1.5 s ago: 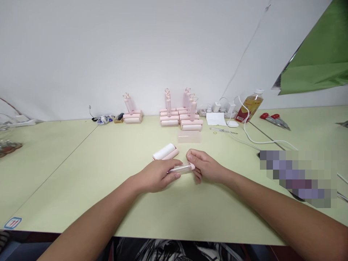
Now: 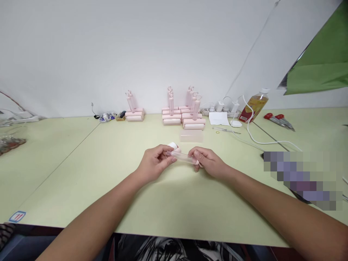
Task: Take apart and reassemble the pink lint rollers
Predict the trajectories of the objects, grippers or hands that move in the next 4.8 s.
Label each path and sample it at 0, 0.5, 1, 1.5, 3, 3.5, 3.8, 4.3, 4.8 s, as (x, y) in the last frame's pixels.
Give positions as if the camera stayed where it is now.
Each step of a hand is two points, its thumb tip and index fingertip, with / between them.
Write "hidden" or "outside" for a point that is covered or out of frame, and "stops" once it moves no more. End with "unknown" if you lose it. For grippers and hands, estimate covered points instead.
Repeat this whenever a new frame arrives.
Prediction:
clear lint roller handle with pink loop: (184, 157) (184, 158) (185, 158) (185, 161) (185, 161) (172, 170) (165, 171) (160, 169) (160, 170)
pink lint roller head with white roll: (172, 148) (169, 151) (169, 153) (171, 151) (175, 151) (175, 141) (177, 144) (177, 149) (179, 151)
left hand: (175, 158)/(173, 152) (172, 154)/(171, 151) (172, 155)/(167, 154) (173, 151)/(171, 154) (175, 156)/(169, 149) (179, 153)/(179, 157) (176, 151)/(176, 157) (173, 152)/(174, 159) (174, 153)/(175, 161)
right hand: (193, 152)/(189, 159) (187, 165)/(187, 162) (187, 162)/(184, 158) (185, 165)/(182, 161) (183, 164)/(190, 169) (181, 163)/(178, 163) (199, 142)/(198, 130) (196, 142)/(200, 139) (194, 145)/(195, 146)

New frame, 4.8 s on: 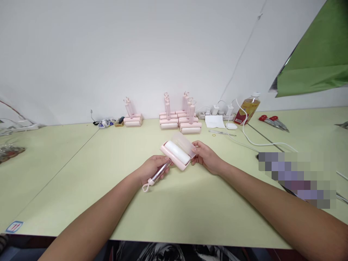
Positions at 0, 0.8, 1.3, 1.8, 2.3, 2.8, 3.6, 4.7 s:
clear lint roller handle with pink loop: (158, 174) (160, 173) (160, 129) (145, 140) (157, 131) (168, 134) (168, 134) (169, 115)
pink lint roller head with white roll: (176, 154) (175, 154) (167, 144) (158, 143) (166, 144) (171, 148) (171, 148) (170, 128)
translucent pink roller cover: (185, 144) (176, 151) (170, 146) (162, 144) (167, 146) (171, 153) (171, 152) (171, 132)
left hand: (172, 157)/(173, 165) (170, 154)/(174, 164) (170, 156)/(172, 157) (156, 147)/(147, 147) (161, 153)/(157, 145) (169, 155)/(161, 144) (167, 147)/(161, 148) (168, 128)/(165, 126)
right hand: (191, 149)/(192, 149) (182, 168)/(182, 145) (186, 157)/(185, 147) (185, 160)/(182, 154) (185, 160)/(182, 154) (184, 160)/(181, 155) stops

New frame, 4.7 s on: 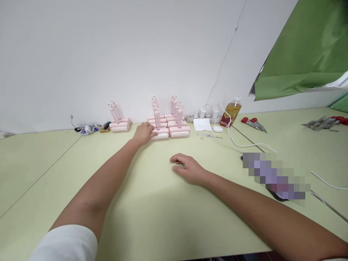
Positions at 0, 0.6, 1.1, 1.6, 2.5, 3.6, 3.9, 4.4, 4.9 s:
pink lint roller frame with handle: (119, 125) (121, 125) (127, 123) (128, 135) (153, 159) (163, 168) (143, 156) (140, 159) (152, 165)
pink lint roller: (122, 120) (123, 121) (127, 119) (125, 130) (153, 149) (148, 150) stops
translucent pink roller cover: (120, 130) (122, 130) (128, 128) (130, 141) (155, 166) (173, 169) (182, 157) (184, 148) (186, 148)
white adhesive roll: (120, 129) (122, 129) (128, 127) (130, 140) (155, 165) (170, 171) (151, 159) (151, 163) (164, 164)
left hand: (157, 133)/(154, 131) (121, 119)/(112, 118) (128, 117)/(125, 121) (129, 133)/(127, 130) (153, 155)/(153, 156) (165, 161)/(165, 162) (138, 149)/(142, 152) (139, 149)/(145, 154) (152, 156)/(158, 155)
right hand: (174, 168)/(170, 163) (175, 168)/(171, 164) (175, 170)/(170, 165) (175, 169)/(171, 165) (173, 167)/(169, 158) (174, 176)/(168, 163) (179, 159)/(178, 152) (189, 152)/(184, 145) (172, 173)/(167, 156)

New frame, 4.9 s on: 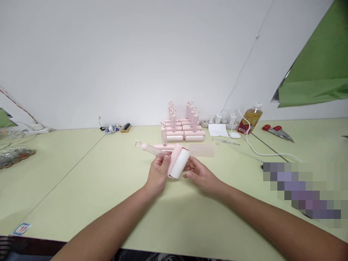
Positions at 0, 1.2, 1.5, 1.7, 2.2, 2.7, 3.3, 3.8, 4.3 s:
pink lint roller frame with handle: (173, 159) (183, 183) (182, 180) (177, 172) stops
white adhesive roll: (180, 163) (183, 172) (183, 166) (188, 159) (189, 164) (190, 167) (189, 164) stops
round pink end cap: hidden hidden hidden (178, 153) (174, 162) (176, 167) (173, 163) (171, 162) (171, 162)
left hand: (169, 154)/(173, 155) (176, 172)/(169, 166) (177, 165)/(168, 164) (175, 165)/(170, 164) (173, 164)/(176, 156) (176, 171)/(178, 166) (172, 166)/(176, 159) stops
right hand: (187, 172)/(181, 157) (181, 174)/(178, 174) (182, 166)/(179, 166) (187, 164)/(184, 155) (189, 167)/(187, 162) (191, 166)/(187, 164) (196, 159)/(187, 157) (199, 161)/(187, 156) (199, 160)/(190, 157)

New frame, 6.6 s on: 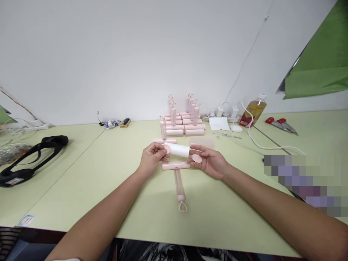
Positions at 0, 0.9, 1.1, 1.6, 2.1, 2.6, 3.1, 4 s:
white adhesive roll: (178, 151) (186, 173) (193, 188) (192, 178) (187, 171) (196, 162) (195, 153) (223, 140)
round pink end cap: (166, 149) (176, 157) (185, 168) (207, 151) (210, 157) hidden hidden (210, 158)
left hand: (169, 150)/(164, 150) (178, 160)/(172, 158) (187, 169)/(180, 167) (183, 167)/(180, 154) (179, 161)/(174, 154) (181, 163)/(178, 152) (177, 161)/(178, 157) (177, 163)/(180, 161)
right hand: (199, 155)/(192, 147) (197, 153)/(192, 149) (187, 170)/(185, 169) (210, 151)/(214, 154) (214, 152)/(215, 154) (195, 161)/(195, 158) (194, 159)/(192, 149) (220, 126)/(221, 120)

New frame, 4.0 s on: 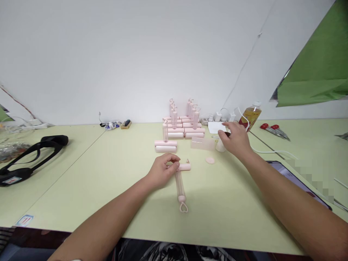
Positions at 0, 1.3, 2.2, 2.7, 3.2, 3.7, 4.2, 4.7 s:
round pink end cap: (210, 160) (210, 160) (210, 160) hidden hidden hidden (203, 157) (204, 156)
left hand: (178, 164)/(181, 163) (180, 165)/(182, 165) (179, 164)/(180, 163) (179, 164)/(180, 164) (178, 163)/(180, 163) (178, 164)/(181, 163) (178, 167)/(180, 164) (179, 161)/(174, 167)
right hand: (219, 130)/(219, 124) (200, 158)/(196, 158) (203, 146)/(199, 142) (192, 173)/(194, 159) (198, 146)/(192, 140) (205, 160)/(198, 159) (205, 159)/(197, 157) (186, 176)/(191, 178)

